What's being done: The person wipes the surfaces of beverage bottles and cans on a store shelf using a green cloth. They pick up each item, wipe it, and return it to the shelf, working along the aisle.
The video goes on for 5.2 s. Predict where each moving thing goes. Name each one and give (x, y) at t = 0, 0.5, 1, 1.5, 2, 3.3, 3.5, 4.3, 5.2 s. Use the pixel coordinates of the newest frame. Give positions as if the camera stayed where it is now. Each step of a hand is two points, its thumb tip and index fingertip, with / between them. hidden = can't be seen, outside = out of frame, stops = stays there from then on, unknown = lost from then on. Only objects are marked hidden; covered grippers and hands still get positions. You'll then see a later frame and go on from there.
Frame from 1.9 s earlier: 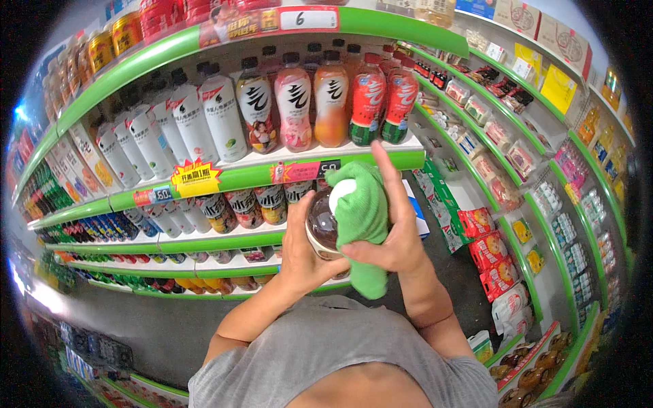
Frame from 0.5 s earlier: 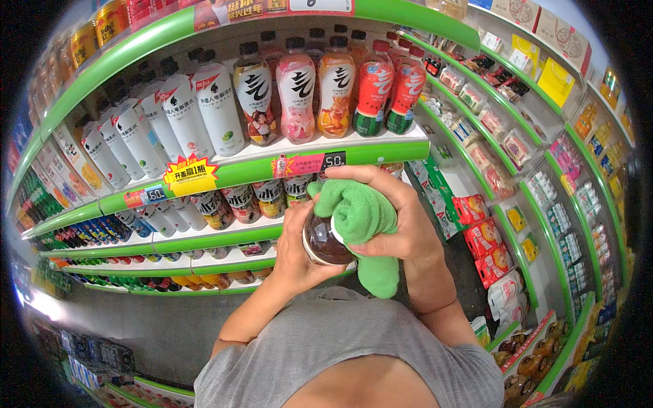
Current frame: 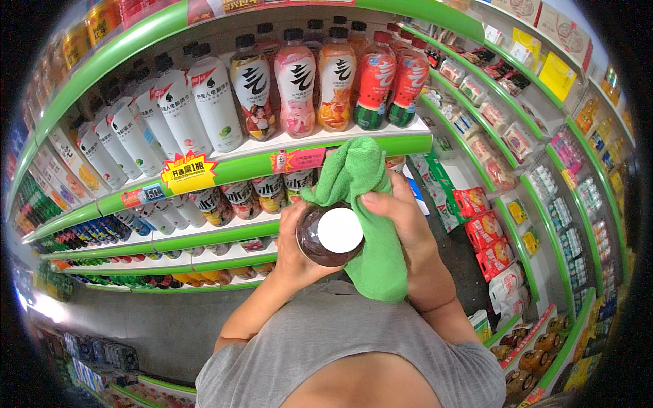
green cloth: (367, 204) (366, 220) (363, 218) (366, 210) (368, 203) (361, 221) (360, 222) (351, 216) (369, 214)
dark red drink bottle with white cap: (330, 235) (327, 236) (327, 236) (329, 236) (327, 234) (331, 242) (330, 243) (314, 202) (313, 167)
left hand: (348, 256)/(303, 206) (350, 251)/(307, 204) (350, 253)/(309, 202) (348, 255)/(308, 204) (345, 256)/(302, 203) (347, 264)/(314, 210) (344, 263)/(311, 210) (336, 234)/(295, 173) (290, 161)/(312, 147)
right hand: (359, 198)/(340, 160) (350, 231)/(341, 169) (353, 227)/(339, 174) (355, 210)/(342, 165) (353, 207)/(345, 162) (355, 231)/(329, 183) (356, 226)/(329, 179) (337, 208)/(345, 157) (324, 228)/(373, 171)

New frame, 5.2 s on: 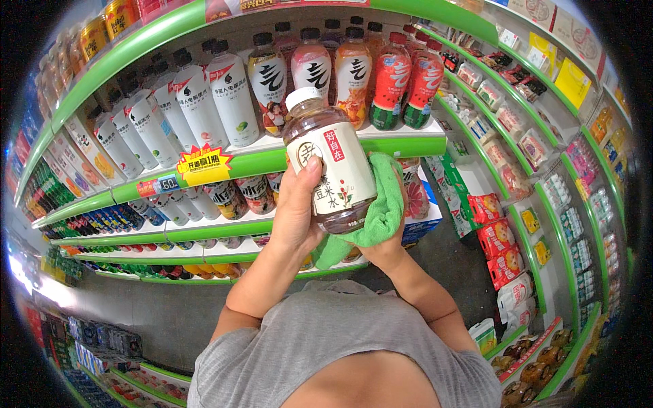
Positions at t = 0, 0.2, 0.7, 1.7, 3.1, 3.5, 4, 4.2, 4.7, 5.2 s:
green cloth: (380, 212) (381, 213) (390, 208) (408, 218) (423, 224) (464, 210) (410, 202) (417, 199) (381, 194) (401, 184)
dark red drink bottle with white cap: (326, 163) (330, 163) (397, 52) outside outside stops
pale yellow drink bottle with white cap: hidden hidden outside outside outside (461, 91) (372, 186) (373, 215) (345, 202) (358, 211)
left hand: (304, 157)/(327, 144) (318, 158)/(329, 143) (434, 73)/(379, 13) outside outside (476, 148)/(422, 53) (388, 230)/(353, 159) (379, 256)/(360, 172) (367, 238)/(335, 173) (361, 250)/(337, 180)
right hand: (336, 224)/(385, 170) (343, 224)/(389, 173) (378, 216)/(411, 180) (397, 223)/(423, 194) (415, 227)/(437, 203) (465, 215)/(473, 193) (385, 228)/(409, 134) (407, 233)/(373, 135) (359, 213)/(362, 140) (391, 184)/(361, 151)

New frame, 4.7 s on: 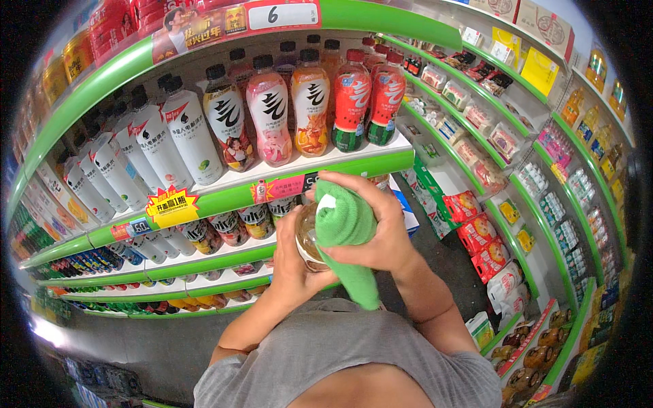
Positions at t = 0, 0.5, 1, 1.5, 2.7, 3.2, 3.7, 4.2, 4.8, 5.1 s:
green cloth: (347, 230) (366, 218) (341, 234) (332, 261) (340, 258) (376, 231) (416, 225) (431, 225) (426, 224) (429, 220)
pale yellow drink bottle with white cap: (314, 235) (329, 242) (305, 234) (300, 224) (295, 205) (324, 178) (437, 13) outside outside (412, 0)
left hand: (341, 267)/(300, 208) (337, 280)/(303, 214) (327, 274)/(282, 212) (307, 257)/(270, 200) (281, 208)/(293, 189) (315, 177)/(323, 156) (475, 21)/outside outside outside (478, 36)/outside
right hand: (326, 251)/(322, 175) (356, 221)/(323, 185) (326, 223)/(313, 192) (325, 222)/(310, 201) (305, 265)/(338, 225) (359, 232)/(387, 190) (402, 229)/(435, 195) (420, 230)/(448, 201) (416, 227)/(443, 200) (424, 226)/(440, 200)

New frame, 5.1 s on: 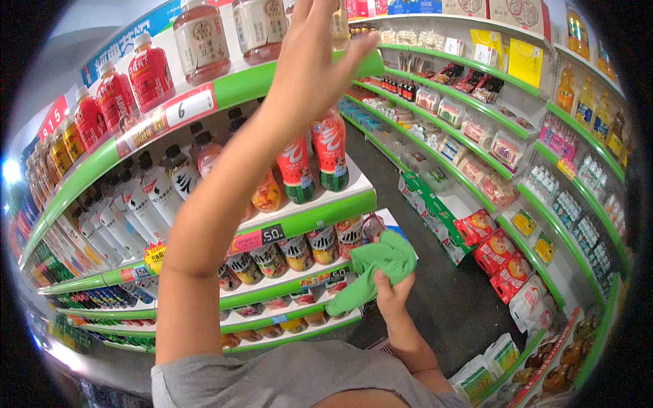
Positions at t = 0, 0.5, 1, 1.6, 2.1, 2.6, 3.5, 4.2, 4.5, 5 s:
green cloth: (377, 265) (292, 285) (245, 302) (235, 268) (216, 267) (216, 266) (248, 277) (277, 303) (275, 304) (283, 313)
red and green watermelon soda bottle: (331, 146) (331, 146) (331, 141) (298, 247) (265, 291) (254, 305) (267, 266) (281, 233) (294, 245) (338, 205)
left hand: (367, 51)/outside (283, 272)/(287, 254) (216, 293)/(246, 276) (214, 276)/(233, 254) (244, 287)/(244, 241) (192, 259)/(245, 245) (271, 292)/(243, 262) (293, 313)/(287, 297) (251, 284)/(271, 269) (264, 305)/(292, 285)
right hand: (370, 272)/(389, 241) (305, 241)/(304, 212) (318, 164)/(341, 144) (287, 277)/(301, 235) (274, 328)/(271, 284) (281, 338)/(257, 313) (267, 311)/(282, 265) (295, 260)/(296, 237) (295, 259)/(300, 236) (312, 226)/(341, 194)

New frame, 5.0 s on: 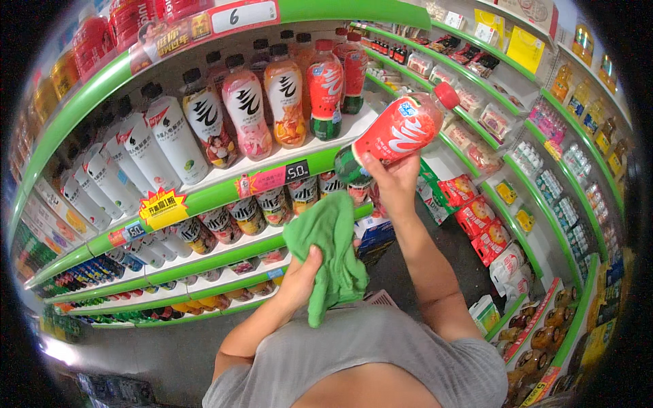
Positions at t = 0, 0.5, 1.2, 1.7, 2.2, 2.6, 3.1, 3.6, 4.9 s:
green cloth: (329, 250) (286, 251) (287, 248) (285, 255) (279, 259) (267, 246) (264, 222) (250, 222) (249, 222)
red and green watermelon soda bottle: (396, 135) (394, 76) (375, 79) (346, 93) stops
red and green watermelon soda bottle: (325, 91) (325, 91) (325, 91) (325, 91) (325, 89) (361, 107) (301, 223) (295, 263) (297, 238)
left hand: (314, 241)/(332, 221) (265, 240)/(287, 221) (266, 238)/(290, 223) (259, 244)/(288, 229) (252, 248)/(284, 233) (240, 249)/(268, 229) (247, 236)/(223, 194) (255, 248)/(270, 177) (274, 242)/(262, 204)
right hand: (363, 155)/(390, 127) (365, 103)/(386, 80) (356, 106)/(366, 82) (367, 105)/(393, 89) (310, 113)/(334, 92) (324, 144)/(345, 111) (306, 256)/(318, 206) (317, 302)/(287, 259) (299, 280)/(310, 228)

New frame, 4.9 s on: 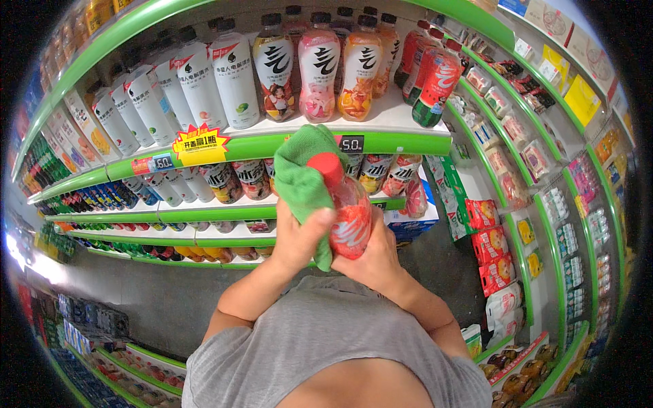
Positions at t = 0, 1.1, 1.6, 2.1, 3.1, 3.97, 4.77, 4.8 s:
green cloth: (303, 178) (343, 228) (338, 211) (321, 214) (296, 214) (296, 214) (274, 219) (272, 219)
red and green watermelon soda bottle: (345, 209) (400, 160) (403, 166) (432, 117) (399, 75) stops
left hand: (326, 206)/(319, 165) (346, 225)/(351, 205) (363, 230)/(343, 186) (326, 226)/(322, 195) (305, 224)/(295, 198) (306, 226)/(294, 197) (287, 235)/(276, 214) (283, 235)/(273, 215)
right hand: (329, 253)/(355, 203) (428, 159)/(393, 145) (413, 166)/(392, 150) (404, 133)/(423, 110) (382, 87)/(406, 72) (383, 98)/(421, 78) (340, 88)/(372, 73) (339, 88)/(370, 74)

